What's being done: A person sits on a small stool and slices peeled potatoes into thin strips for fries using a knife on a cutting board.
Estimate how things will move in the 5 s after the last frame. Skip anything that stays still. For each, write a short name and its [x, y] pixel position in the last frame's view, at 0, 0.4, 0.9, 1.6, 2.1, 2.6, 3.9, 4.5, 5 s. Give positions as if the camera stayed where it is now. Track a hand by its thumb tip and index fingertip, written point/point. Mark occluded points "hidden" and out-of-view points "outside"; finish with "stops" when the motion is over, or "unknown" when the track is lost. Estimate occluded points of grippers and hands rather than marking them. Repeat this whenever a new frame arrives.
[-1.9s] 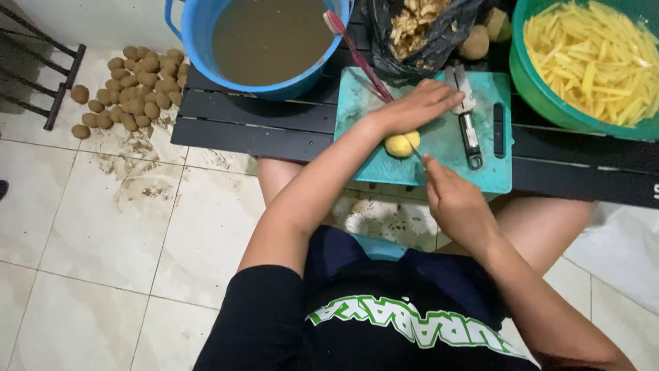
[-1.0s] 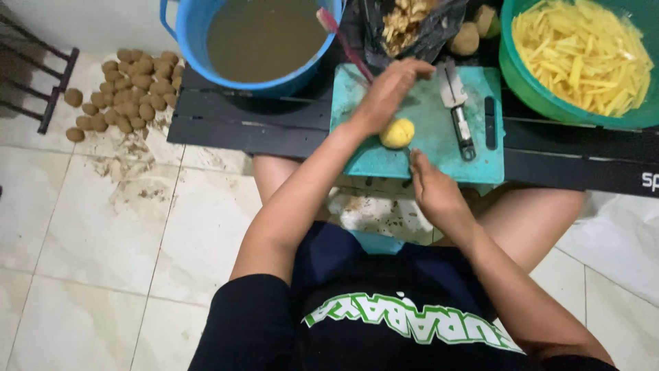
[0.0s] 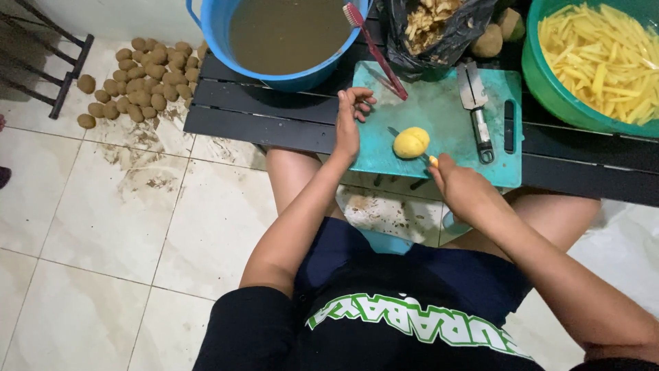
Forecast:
knife with orange handle: [426, 157] [429, 158] [432, 169] [459, 146] [517, 150] [534, 158] [536, 148] [534, 152] [509, 153]
peeled potato: [411, 142] [413, 145] [414, 144] [395, 151] [417, 164] [432, 115] hidden outside [405, 74]
peeled potato half: hidden [424, 137] [425, 137] [451, 139] [450, 139] [454, 90] [462, 102] stops
left hand: [338, 94]/[371, 95] [382, 111]/[392, 106] [423, 154]/[423, 129] [404, 168]/[395, 130] [418, 175]/[424, 163] [438, 125]/[444, 100] outside outside [404, 87]/[411, 62]
right hand: [430, 170]/[440, 175] [430, 171]/[439, 175] [438, 190]/[447, 189] [461, 163]/[463, 174] [510, 167]/[503, 175] [527, 174]/[518, 182] [527, 162]/[522, 175] [526, 170]/[518, 179] [501, 170]/[498, 182]

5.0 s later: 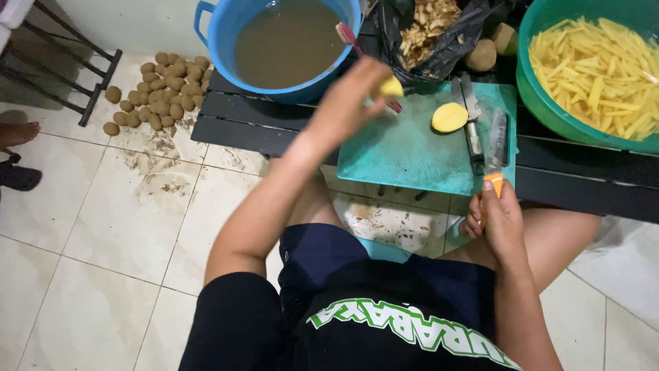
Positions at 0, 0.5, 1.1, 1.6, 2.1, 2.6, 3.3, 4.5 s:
knife with orange handle: [494, 165] [451, 168] [449, 148] [429, 155] [428, 156] [427, 158] [428, 168] [432, 163]
peeled potato: [389, 88] [401, 145] [408, 145] stops
left hand: [389, 100]/[395, 77] [396, 163]/[397, 142] [411, 164]/[403, 136] [410, 159]/[402, 136] [410, 159]/[402, 136] [411, 160]/[402, 137] [413, 163]/[407, 136] [410, 161]/[402, 144]
right hand: [486, 181]/[485, 193] [459, 187]/[456, 188] [454, 166]/[457, 151] [434, 176]/[435, 169] [428, 171]/[437, 183] [429, 170]/[435, 181] [427, 184]/[436, 189] [437, 179]/[440, 184]

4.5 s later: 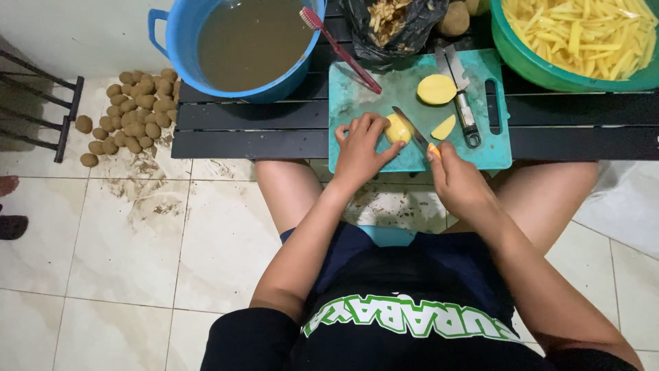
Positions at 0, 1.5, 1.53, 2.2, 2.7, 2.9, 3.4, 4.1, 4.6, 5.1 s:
knife with orange handle: [422, 141] [417, 141] [417, 141] [416, 148] [441, 150] [421, 142] [413, 141] [413, 141] [414, 147] [434, 158]
right hand: [430, 157]/[434, 161] [423, 158]/[431, 166] [423, 158]/[431, 167] [417, 163]/[426, 162] [447, 163]/[452, 183] [427, 165]/[434, 163] [420, 163]/[429, 161] [420, 164]/[430, 162] [417, 166]/[427, 159] [443, 171]/[445, 189]

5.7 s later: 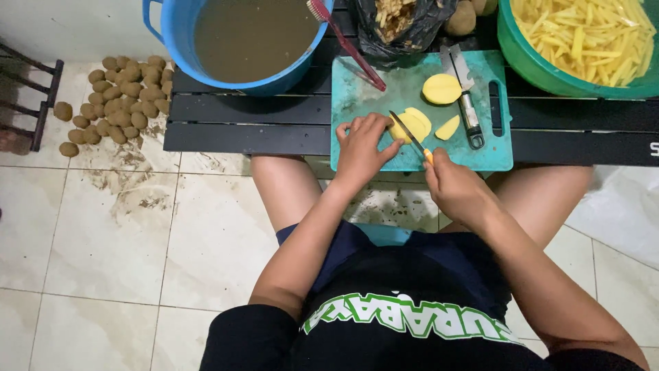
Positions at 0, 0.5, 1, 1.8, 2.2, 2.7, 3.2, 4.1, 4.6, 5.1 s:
knife with orange handle: [418, 145] [416, 145] [427, 158] [420, 148] [411, 149] [411, 147] [411, 152] [451, 145] [443, 151] [419, 148]
peeled potato: [397, 129] [399, 129] [400, 134] [391, 132] [395, 135] [395, 134] [394, 133] [391, 130] [391, 117] [392, 123]
left hand: [399, 141]/[392, 126] [400, 143]/[391, 128] [402, 144]/[394, 124] [395, 134]/[385, 130] [396, 134]/[390, 134] [394, 131]/[389, 133] [397, 134]/[390, 133] [397, 138]/[387, 120] [386, 122]/[387, 114] [391, 131]/[391, 125]
right hand: [424, 169]/[434, 175] [421, 168]/[430, 165] [433, 172]/[438, 176] [426, 173]/[432, 174] [420, 174]/[424, 162] [419, 174]/[426, 162] [418, 177]/[416, 169] [452, 164]/[450, 174] [456, 168]/[450, 176] [431, 166]/[432, 153]

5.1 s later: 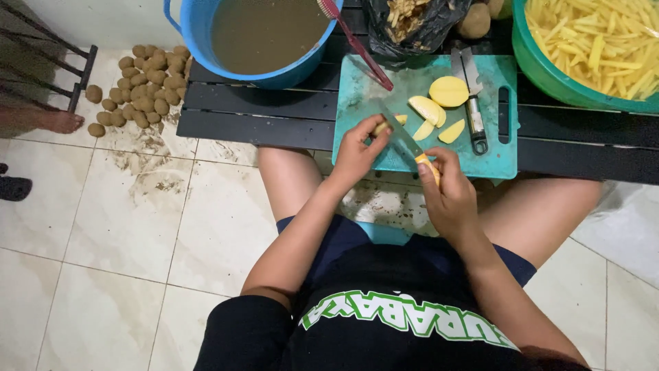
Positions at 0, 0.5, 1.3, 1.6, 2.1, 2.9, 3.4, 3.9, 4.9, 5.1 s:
knife with orange handle: [414, 149] [406, 154] [395, 146] [397, 142] [427, 143] [410, 145] [411, 146] [435, 129] [407, 141] [410, 140]
peeled potato: [391, 123] [387, 123] [385, 119] [387, 118] [380, 120] [384, 112] [386, 117] [378, 116] [384, 111] [374, 105]
left hand: [390, 131]/[391, 125] [378, 129]/[387, 120] [370, 131]/[378, 133] [373, 128]/[380, 128] [381, 124]/[386, 113] [374, 123]/[380, 114] [375, 125]/[381, 125] [375, 116]/[384, 114] [369, 121]/[378, 117] [360, 113]/[370, 107]
right hand: [424, 168]/[427, 155] [412, 170]/[421, 154] [402, 162]/[412, 148] [400, 159]/[412, 144] [425, 154]/[434, 136] [414, 162]/[426, 145] [415, 162]/[427, 146] [444, 149]/[454, 133] [414, 159]/[428, 143] [419, 159]/[433, 143]

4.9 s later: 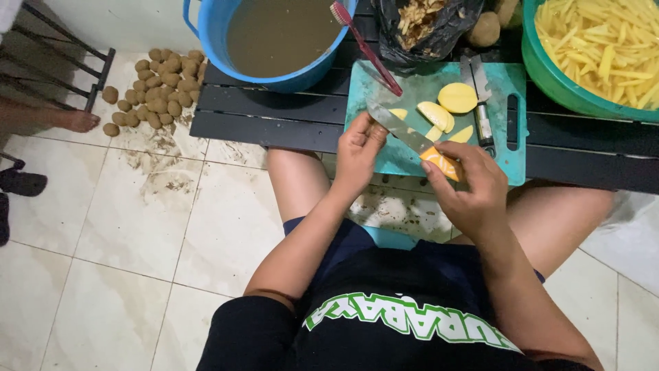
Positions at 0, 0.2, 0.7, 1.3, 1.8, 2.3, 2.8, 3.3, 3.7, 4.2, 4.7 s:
knife with orange handle: [418, 144] [421, 143] [445, 136] [434, 137] [450, 136] [438, 150] [426, 146] [424, 144] [421, 140] [447, 118] [437, 111]
peeled potato: [395, 114] [386, 108] [390, 118] [387, 121] [377, 122] [393, 112] [404, 111] [410, 115] [408, 115] [404, 128] [392, 135]
left hand: [380, 124]/[390, 121] [372, 116]/[382, 110] [384, 119]/[393, 115] [386, 121]/[393, 115] [382, 128]/[375, 123] [396, 118]/[399, 100] [396, 127]/[406, 109] [402, 129]/[411, 122] [398, 129]/[405, 126] [402, 135]/[410, 120] [394, 129]/[396, 107]
right hand: [425, 162]/[439, 146] [429, 162]/[444, 146] [449, 149]/[460, 132] [434, 148]/[443, 135] [459, 155]/[462, 149] [445, 162]/[453, 150] [430, 165]/[442, 147] [426, 161]/[440, 145] [423, 155]/[437, 139] [450, 138]/[464, 123] [436, 137]/[452, 118]

